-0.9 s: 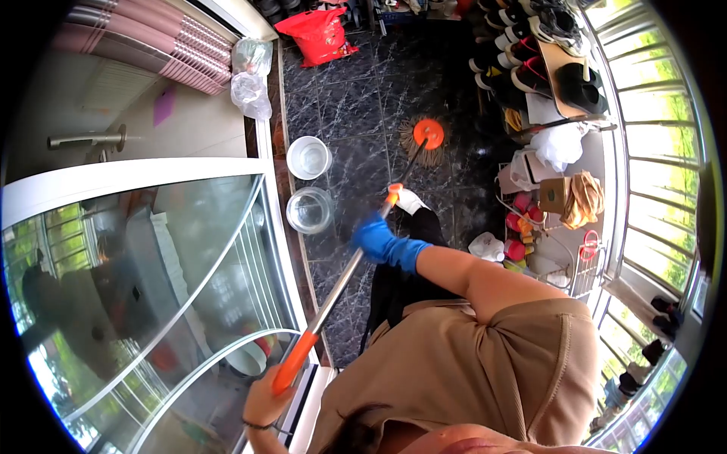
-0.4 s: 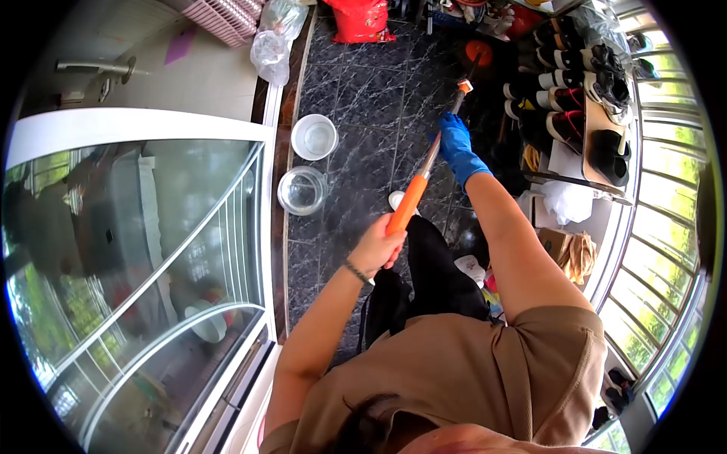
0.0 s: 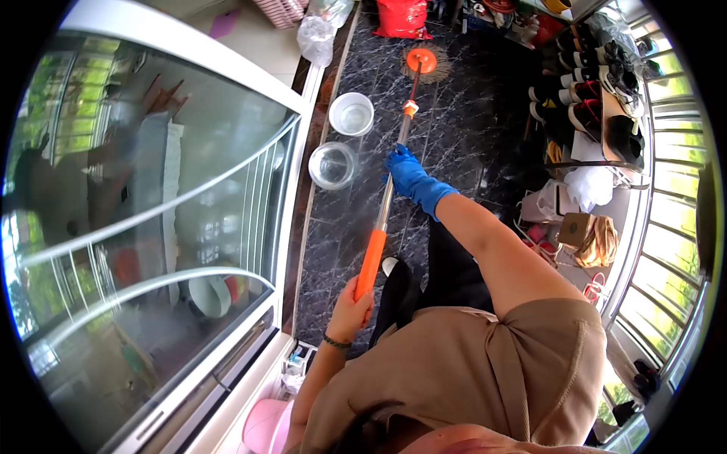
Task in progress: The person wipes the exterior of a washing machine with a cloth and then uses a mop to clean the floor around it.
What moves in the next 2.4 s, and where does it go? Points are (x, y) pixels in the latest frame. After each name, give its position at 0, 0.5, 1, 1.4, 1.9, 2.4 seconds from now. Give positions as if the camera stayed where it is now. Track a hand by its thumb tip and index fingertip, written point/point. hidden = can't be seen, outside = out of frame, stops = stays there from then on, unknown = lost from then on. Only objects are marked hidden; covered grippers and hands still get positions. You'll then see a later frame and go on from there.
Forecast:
spin mop with orange and silver handle: (393, 179) (356, 235) (420, 296) (480, 187) (451, 253) (431, 297)
left hand: (376, 293)/(373, 275) (355, 364)/(345, 359) outside (446, 332)/(435, 334) (381, 382)/(371, 369) (355, 382)/(346, 373)
right hand: (390, 154)/(391, 148) (348, 200)/(353, 193) (398, 272)/(388, 266) (464, 166)/(463, 163) (433, 220)/(439, 219) (434, 265)/(431, 257)

